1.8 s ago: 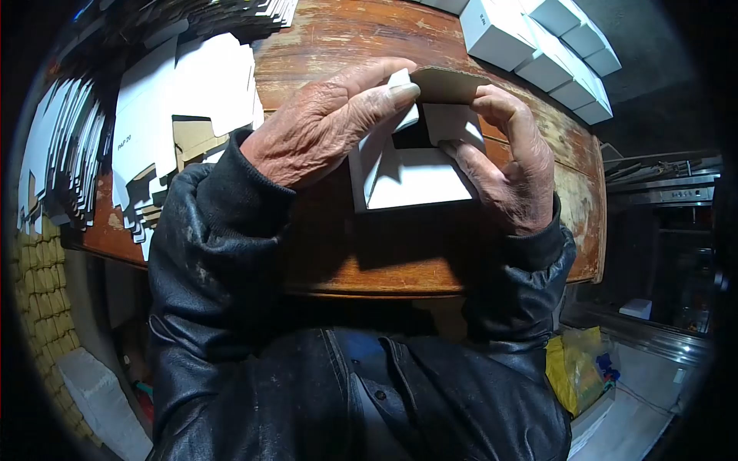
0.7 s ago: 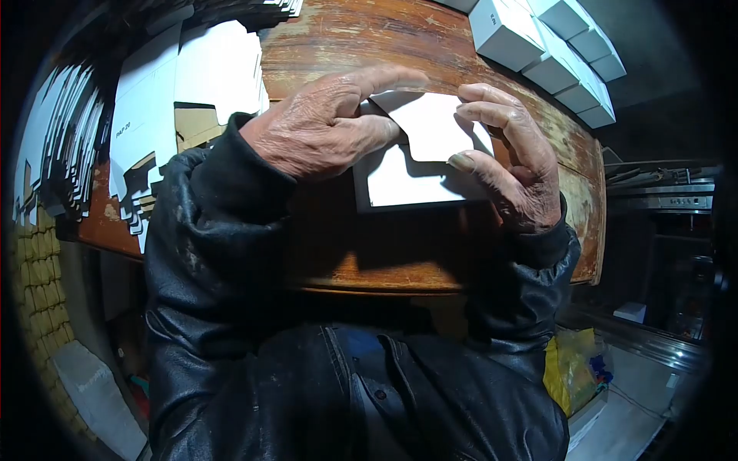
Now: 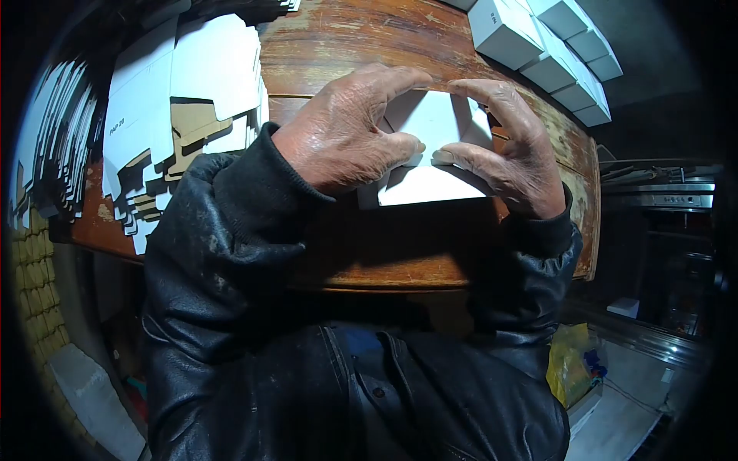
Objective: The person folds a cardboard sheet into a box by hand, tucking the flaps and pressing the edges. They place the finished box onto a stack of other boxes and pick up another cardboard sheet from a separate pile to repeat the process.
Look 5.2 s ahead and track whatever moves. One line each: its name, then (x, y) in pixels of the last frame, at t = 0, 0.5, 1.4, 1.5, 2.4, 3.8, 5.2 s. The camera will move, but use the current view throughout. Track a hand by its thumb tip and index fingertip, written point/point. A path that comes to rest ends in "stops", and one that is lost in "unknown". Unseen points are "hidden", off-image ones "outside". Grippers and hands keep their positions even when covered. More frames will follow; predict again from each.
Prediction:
white cardboard box: (427, 150) (430, 153) (409, 173) (412, 171) outside outside outside
white cardboard box: (175, 86) (175, 86) (175, 86) (175, 86) (175, 86) (175, 86) (170, 104)
left hand: (417, 147)/(427, 87) (419, 123)/(422, 89) (398, 82)/(412, 91) (398, 83)/(412, 94) (436, 135)/(432, 103) (408, 175)/(415, 145) (347, 194)/(346, 163)
right hand: (438, 159)/(458, 91) (438, 146)/(445, 89) (457, 262)/(462, 109) (467, 263)/(476, 133) outside outside (222, 105)/(216, 66)

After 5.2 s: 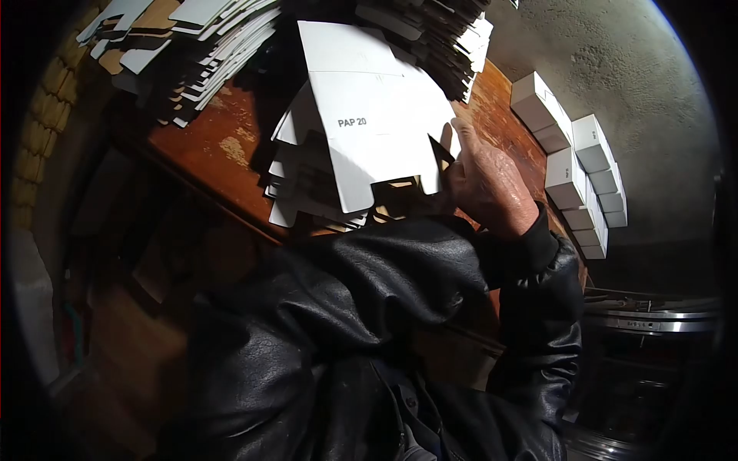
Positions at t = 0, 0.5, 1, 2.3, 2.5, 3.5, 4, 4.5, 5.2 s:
white cardboard box: (375, 113) (472, 182) (567, 193) (552, 207) (541, 208) (562, 226) (550, 238) (546, 249) (534, 249)
left hand: (483, 264)/(487, 245) (491, 249)/(492, 226) (529, 219)/(523, 195) (578, 210)/(579, 179) (576, 191)/(569, 180) (552, 272)/(592, 203) (542, 265)/(557, 197) (552, 254)/(556, 221) (564, 226)/(549, 165)
right hand: (454, 167)/(460, 134) (539, 220)/(542, 187) (595, 251)/(608, 231) (567, 256)/(580, 231) (571, 245)/(576, 221) (588, 236)/(590, 215) (588, 236)/(583, 222) (588, 231)/(579, 224) (582, 229)/(573, 220)

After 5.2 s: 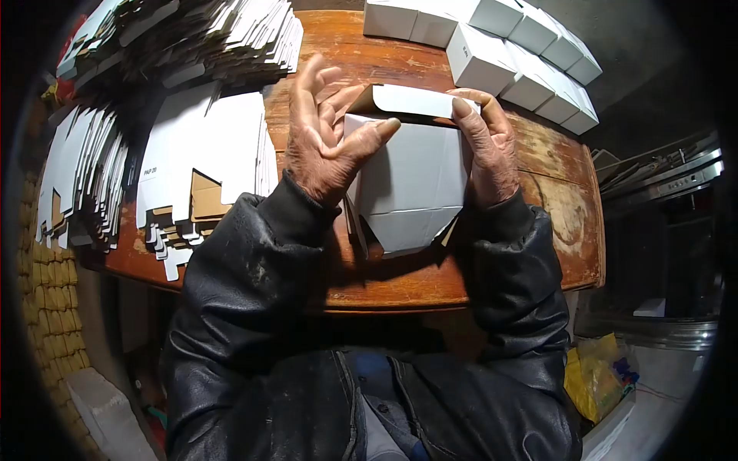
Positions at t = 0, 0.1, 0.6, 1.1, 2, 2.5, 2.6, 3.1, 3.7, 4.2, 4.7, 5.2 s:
left hand: (391, 124)/(338, 69) (385, 118)/(349, 67) (375, 115)/(392, 109) (354, 88)/(368, 103) (348, 88)/(362, 95) (400, 133)/(392, 100) (386, 121)/(381, 91) (388, 141)/(383, 77) (389, 151)/(385, 87) (392, 156)/(388, 92) (395, 161)/(389, 89) (404, 157)/(390, 142)
right hand: (459, 103)/(449, 99) (454, 107)/(444, 101) (453, 107)/(439, 105) (432, 119)/(416, 115) (466, 100)/(458, 118) (473, 208)/(467, 154) (463, 199)/(465, 152) (463, 173)/(473, 151) (472, 169)/(460, 107) (469, 170)/(459, 106) (476, 143)/(456, 105) (442, 154)/(453, 102)

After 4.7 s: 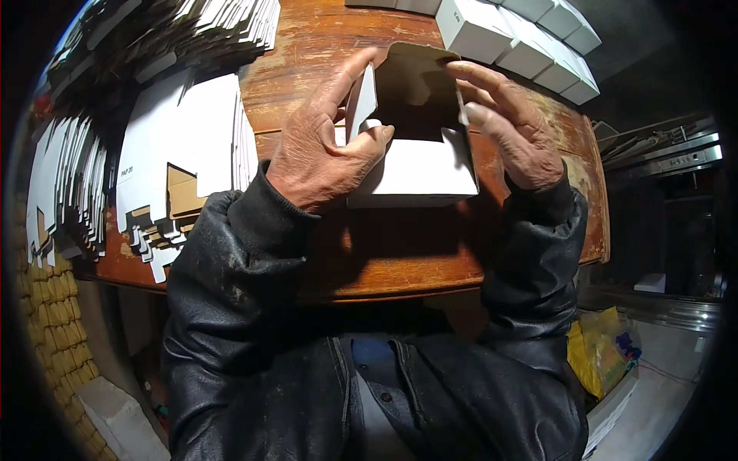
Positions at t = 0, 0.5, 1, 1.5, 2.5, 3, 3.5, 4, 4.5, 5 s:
white cardboard box: (413, 138) (416, 138) (414, 151) (413, 151) (416, 152) (407, 161) (412, 157) (452, 65) outside outside
left hand: (385, 133)/(373, 53) (395, 129)/(378, 113) (379, 120)/(362, 98) (370, 111)/(373, 88) (399, 133)/(385, 89) (368, 99)/(388, 105) (362, 74)/(387, 106) (381, 96)/(349, 77) (409, 171)/(394, 123) (407, 186)/(399, 137)
right hand: (478, 109)/(452, 67) (438, 124)/(448, 65) (450, 126)/(431, 108) (425, 155)/(424, 112) (429, 149)/(430, 101) (445, 246)/(430, 125) (461, 220)/(452, 136) (513, 81)/(508, 59) outside outside

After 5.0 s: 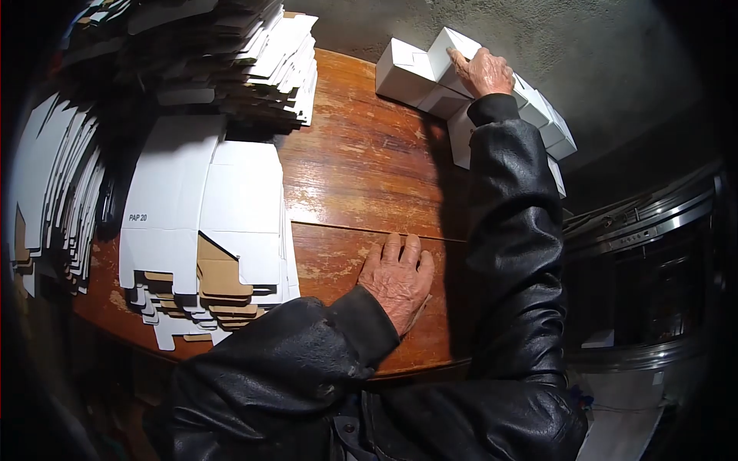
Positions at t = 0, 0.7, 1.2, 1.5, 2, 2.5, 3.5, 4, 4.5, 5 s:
white cardboard box: (454, 58) (454, 55) (463, 71) stops
white cardboard box: (202, 196) (202, 196) (202, 196) (202, 196) (186, 198) (283, 154) (422, 196) (439, 207) (423, 212) (417, 237)
left hand: (421, 290)/(422, 252) (417, 293)/(416, 256) (406, 306)/(405, 296) (345, 263)/(342, 251) (305, 236)/(301, 226) (384, 290)/(383, 274) (416, 194)/(407, 181) (466, 236)/(413, 143) (441, 218)/(406, 162) (416, 192)/(420, 173)
right hand: (448, 53)/(478, 60) (452, 59)/(475, 59) (300, 184)/(294, 136) (224, 255)/(219, 177) (226, 244)/(203, 206) (308, 189)/(311, 156) (509, 224)/(518, 195) (504, 263)/(501, 204) (458, 292)/(492, 272) (509, 256)/(532, 222)

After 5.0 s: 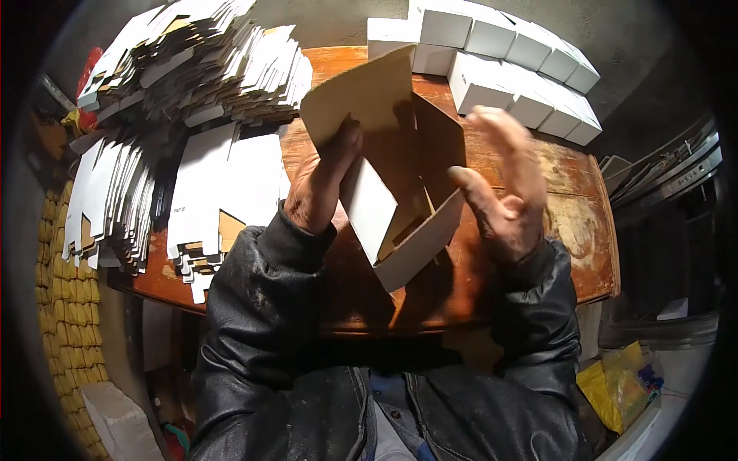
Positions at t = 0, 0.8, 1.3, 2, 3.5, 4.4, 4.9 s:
white cardboard box: (392, 179) (412, 213) (422, 219) (419, 220) (416, 191) (411, 189) (413, 185)
left hand: (346, 128)/(365, 115) (393, 172)/(408, 145) (388, 171)/(394, 140) (391, 172)/(395, 133) (341, 114)/(369, 127) (375, 154)/(378, 114) (392, 168)/(385, 123)
right hand: (465, 169)/(480, 124) (453, 177)/(460, 126) (464, 152)/(459, 136) (458, 157)/(446, 152) (454, 128)/(445, 145) (453, 184)/(446, 144) (450, 166)/(448, 135)

